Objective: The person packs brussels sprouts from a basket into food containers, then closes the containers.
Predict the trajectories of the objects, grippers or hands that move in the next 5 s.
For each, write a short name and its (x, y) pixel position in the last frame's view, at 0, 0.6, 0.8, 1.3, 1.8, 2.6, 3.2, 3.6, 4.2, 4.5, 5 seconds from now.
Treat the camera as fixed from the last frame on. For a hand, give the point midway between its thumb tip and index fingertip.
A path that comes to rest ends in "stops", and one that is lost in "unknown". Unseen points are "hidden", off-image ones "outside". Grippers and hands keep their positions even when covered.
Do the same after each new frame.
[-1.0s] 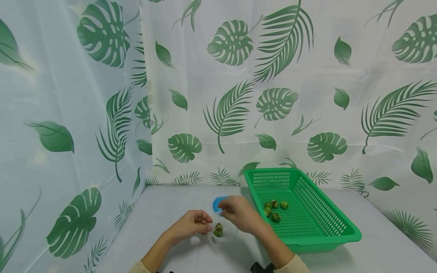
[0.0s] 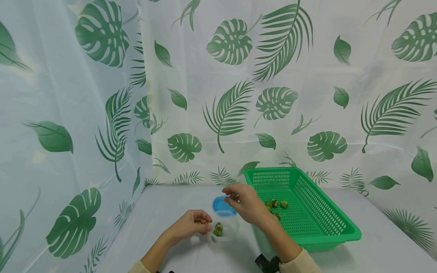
right hand: (230, 197) (233, 187) (235, 184) (242, 176) (252, 172) (265, 172) (270, 175) (272, 178) (274, 183) (276, 187) (278, 192)

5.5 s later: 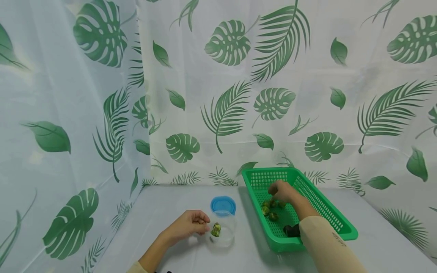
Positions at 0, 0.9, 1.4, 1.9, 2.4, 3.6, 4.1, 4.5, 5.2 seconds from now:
green brussels sprout: (272, 203) (272, 204) (273, 206) (272, 206) (271, 206) (271, 201) (267, 191) (266, 185) (263, 178)
right hand: (277, 195) (279, 197) (278, 199) (280, 200) (278, 201) (278, 195) (275, 189) (274, 183) (272, 177)

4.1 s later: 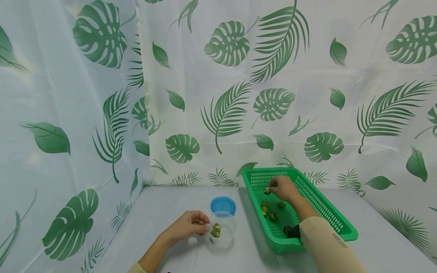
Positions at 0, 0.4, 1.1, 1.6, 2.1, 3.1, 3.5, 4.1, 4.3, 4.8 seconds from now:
green brussels sprout: (267, 191) (265, 186) (262, 178) (257, 169) (252, 164) (244, 161) (239, 164) (236, 174) (235, 177) (232, 184)
right hand: (275, 189) (274, 184) (271, 177) (268, 169) (263, 163) (255, 160) (251, 164) (248, 173) (246, 176) (244, 182)

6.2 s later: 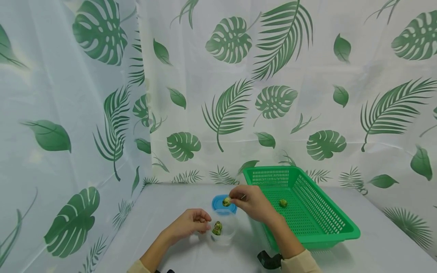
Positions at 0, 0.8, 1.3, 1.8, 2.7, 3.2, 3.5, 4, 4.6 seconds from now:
green brussels sprout: (227, 202) (226, 218) (226, 223) (225, 230) (224, 232) stops
right hand: (236, 200) (234, 214) (233, 220) (231, 226) (229, 230) (230, 231) (230, 231) (228, 223) (230, 210)

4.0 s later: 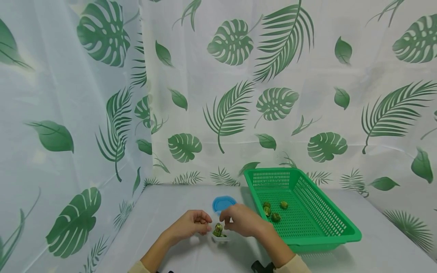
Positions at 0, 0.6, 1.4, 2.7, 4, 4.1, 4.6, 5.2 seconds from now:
right hand: (229, 225) (231, 211) (236, 193) (257, 174) (266, 177) (267, 177) (268, 182) (268, 189)

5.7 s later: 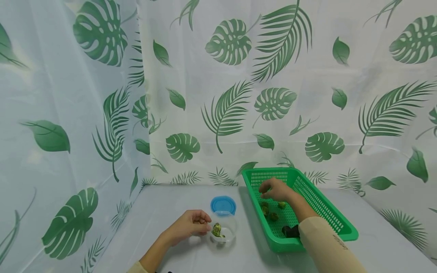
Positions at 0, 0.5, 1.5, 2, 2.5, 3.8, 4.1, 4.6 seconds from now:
green brussels sprout: (264, 204) (264, 204) (265, 205) (266, 204) (266, 203) (264, 193) (263, 187) (263, 177)
right hand: (267, 194) (269, 202) (273, 205) (273, 206) (273, 205) (269, 192) (269, 185) (269, 176)

